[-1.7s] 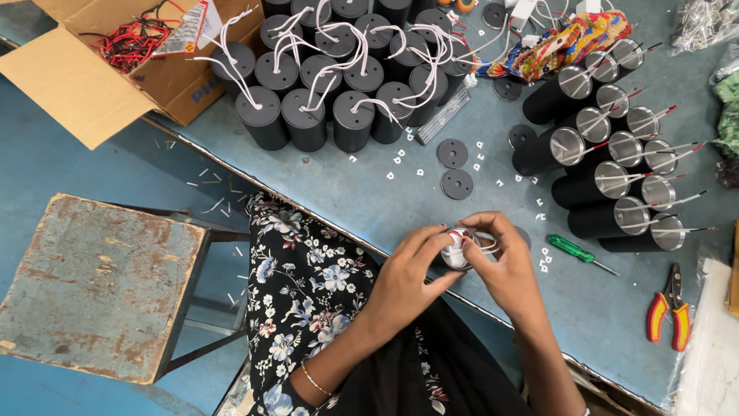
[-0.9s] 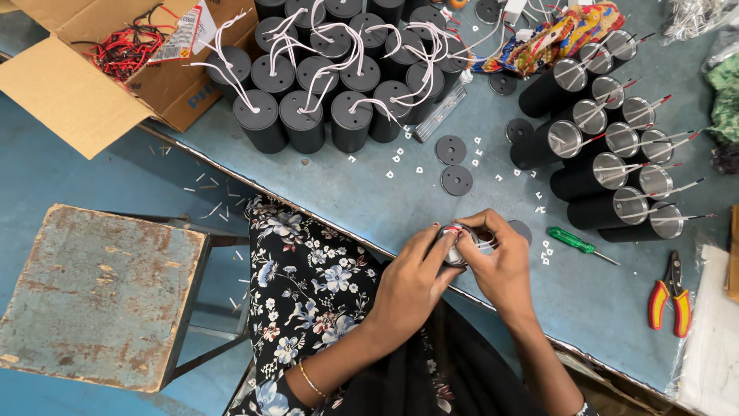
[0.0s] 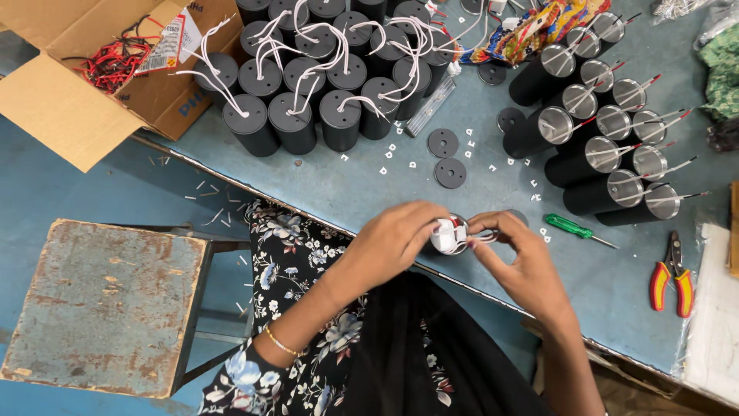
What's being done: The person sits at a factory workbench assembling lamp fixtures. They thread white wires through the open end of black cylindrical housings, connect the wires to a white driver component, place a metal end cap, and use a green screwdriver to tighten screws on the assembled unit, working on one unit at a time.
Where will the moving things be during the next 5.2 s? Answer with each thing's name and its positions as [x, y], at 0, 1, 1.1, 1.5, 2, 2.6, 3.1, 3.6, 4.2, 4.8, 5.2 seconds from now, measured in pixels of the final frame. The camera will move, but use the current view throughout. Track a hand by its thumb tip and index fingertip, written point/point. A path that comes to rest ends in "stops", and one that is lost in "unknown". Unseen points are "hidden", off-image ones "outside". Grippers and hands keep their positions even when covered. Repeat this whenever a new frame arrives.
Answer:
black cylindrical lamp housing with white driver and wires: [447, 236] [447, 232] [448, 232] [448, 236] [397, 219] [399, 216] [395, 215] [390, 210] [430, 231] stops
left hand: [436, 231]/[446, 211] [444, 223]/[457, 208] [443, 226]/[455, 210] [442, 242]/[448, 220] [397, 229]/[409, 209] [390, 223]/[393, 204] [387, 212]/[390, 201] [396, 218]/[383, 196] [428, 226]/[436, 208] stops
right hand: [469, 247]/[470, 230] [461, 262]/[462, 212] [450, 264]/[459, 212] [425, 262]/[442, 217] [423, 267]/[427, 260] [423, 275]/[420, 259] [425, 277]/[429, 265] [415, 256]/[423, 243] [428, 256]/[451, 227] [437, 259]/[456, 221] [448, 250]/[449, 222]

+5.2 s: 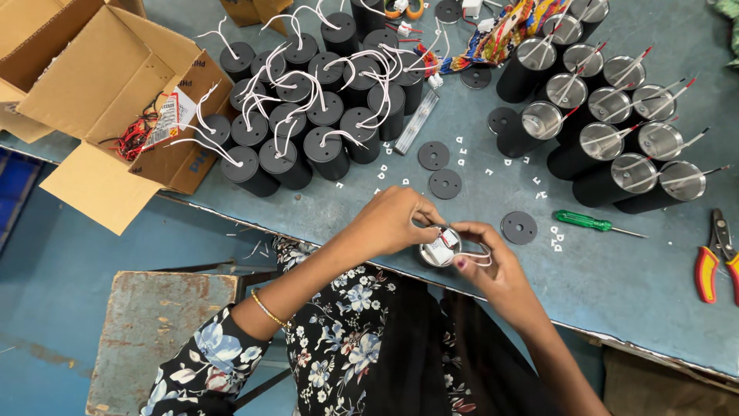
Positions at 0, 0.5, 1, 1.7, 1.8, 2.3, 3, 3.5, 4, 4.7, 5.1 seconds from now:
left hand: [435, 236]/[439, 222] [436, 234]/[439, 224] [438, 234]/[439, 222] [434, 234]/[441, 221] [435, 235]/[441, 224] [440, 236]/[441, 230] [425, 247]/[426, 231] [431, 261]/[430, 230] [438, 271]/[431, 234] [432, 235]/[437, 223] [445, 230]/[441, 216]
right hand: [454, 261]/[452, 231] [451, 242]/[451, 228] [455, 246]/[452, 229] [461, 239]/[455, 226] [461, 239]/[454, 227] [448, 234]/[453, 229] [448, 243]/[453, 233] [445, 253]/[444, 235] [450, 255]/[450, 237] [453, 257]/[452, 238] [456, 251]/[455, 235]

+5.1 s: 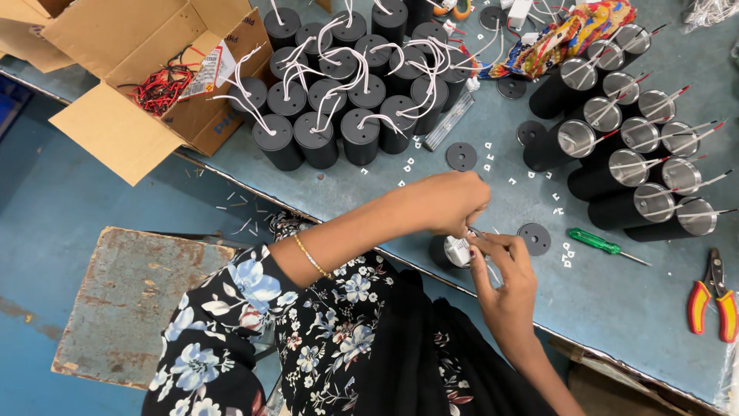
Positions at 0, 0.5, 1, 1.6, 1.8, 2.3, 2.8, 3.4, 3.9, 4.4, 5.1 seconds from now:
left hand: [461, 233]/[460, 218] [461, 240]/[456, 217] [464, 241]/[456, 217] [466, 227]/[459, 216] [462, 227]/[460, 220] [469, 232]/[463, 227] [467, 235]/[462, 229] [456, 258]/[459, 233] [460, 245]/[460, 231] [466, 239]/[469, 228] [466, 237]/[472, 222]
right hand: [472, 254]/[475, 239] [469, 236]/[472, 232] [472, 235]/[477, 234] [479, 226]/[484, 227] [481, 226]/[480, 224] [481, 234]/[482, 232] [479, 234]/[482, 232] [484, 247]/[476, 235] [482, 248]/[475, 236] [485, 239]/[482, 211] [479, 261]/[485, 224]

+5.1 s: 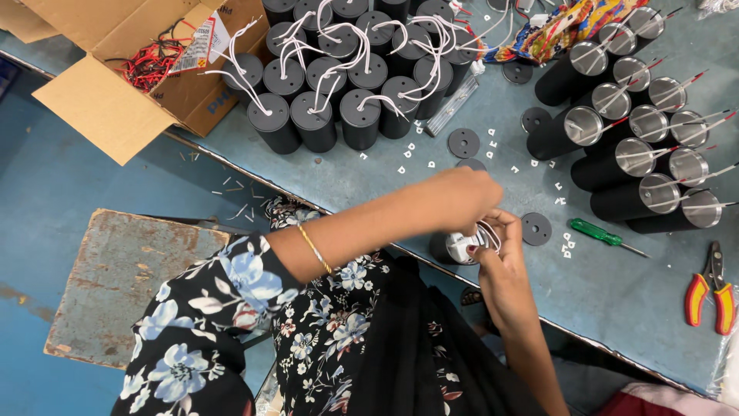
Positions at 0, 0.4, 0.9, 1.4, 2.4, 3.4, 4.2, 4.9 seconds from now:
black cylindrical lamp housing with white driver and wires: [458, 246] [459, 244] [461, 246] [473, 251] [483, 255] stops
green screwdriver: [607, 238] [607, 238] [607, 238] [657, 238] [550, 278] [524, 301] [517, 309] [521, 291]
left hand: [465, 226]/[472, 210] [460, 229]/[457, 223] [456, 232]/[459, 223] [481, 279]/[479, 227] [487, 283]/[496, 234] stops
right hand: [477, 249]/[485, 213] [471, 234]/[467, 216] [520, 226]/[517, 208] [630, 237]/[655, 232] [543, 273]/[586, 283] [509, 293]/[546, 312] [506, 300]/[533, 320] [508, 298]/[519, 267]

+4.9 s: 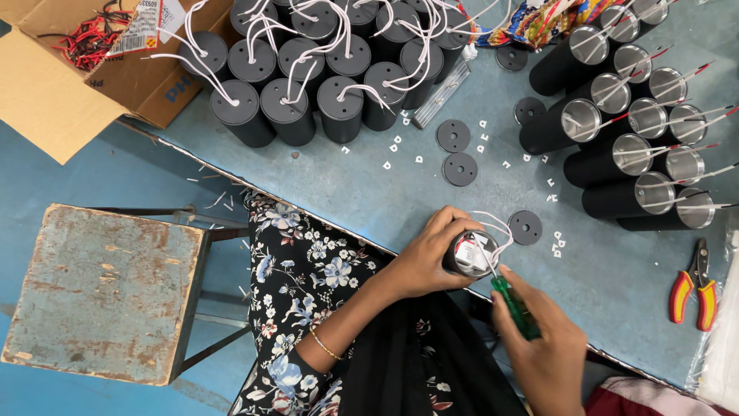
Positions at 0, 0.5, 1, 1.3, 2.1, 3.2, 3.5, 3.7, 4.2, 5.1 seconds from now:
green screwdriver: [508, 295] [505, 305] [501, 303] [498, 302] [516, 277] [505, 300] [507, 293] hidden hidden [574, 238]
left hand: [473, 280]/[481, 232] [472, 281]/[480, 230] [474, 280]/[479, 230] [474, 281]/[480, 231] [474, 279]/[481, 229] [476, 275]/[484, 229] [475, 276]/[482, 227] [473, 277]/[480, 229] [476, 275]/[482, 228] [456, 275]/[473, 224]
right hand: [494, 301]/[506, 269] [488, 308]/[489, 270] [487, 304]/[489, 267] [485, 304]/[487, 266] [499, 280]/[488, 253] [492, 292]/[485, 259] [495, 293]/[485, 259] [495, 287]/[484, 251] [506, 271]/[481, 246] [563, 245]/[572, 213]

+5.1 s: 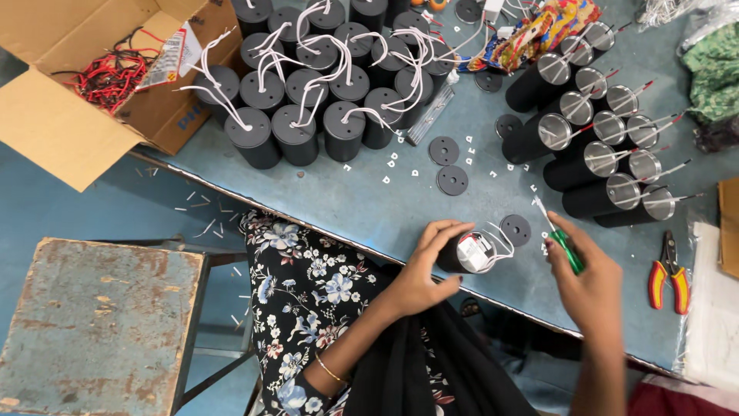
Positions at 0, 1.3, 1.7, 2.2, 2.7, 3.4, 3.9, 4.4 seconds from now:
black cylindrical lamp housing with white driver and wires: [469, 252] [454, 252] [453, 254] [455, 254] [455, 256] [453, 258] [451, 254] [454, 247]
left hand: [457, 280]/[469, 230] [453, 236]/[453, 223] [448, 235]/[443, 228] [450, 242]/[441, 238] [451, 243]/[446, 238] [450, 247]/[447, 238] [451, 244]/[443, 238] [447, 254]/[447, 229]
right hand: [550, 245]/[555, 216] [463, 251]/[455, 233] [462, 256]/[454, 235] [463, 247]/[454, 236] [461, 243]/[456, 239] [458, 244]/[453, 241] [457, 242]/[452, 242] [458, 237]/[453, 231]

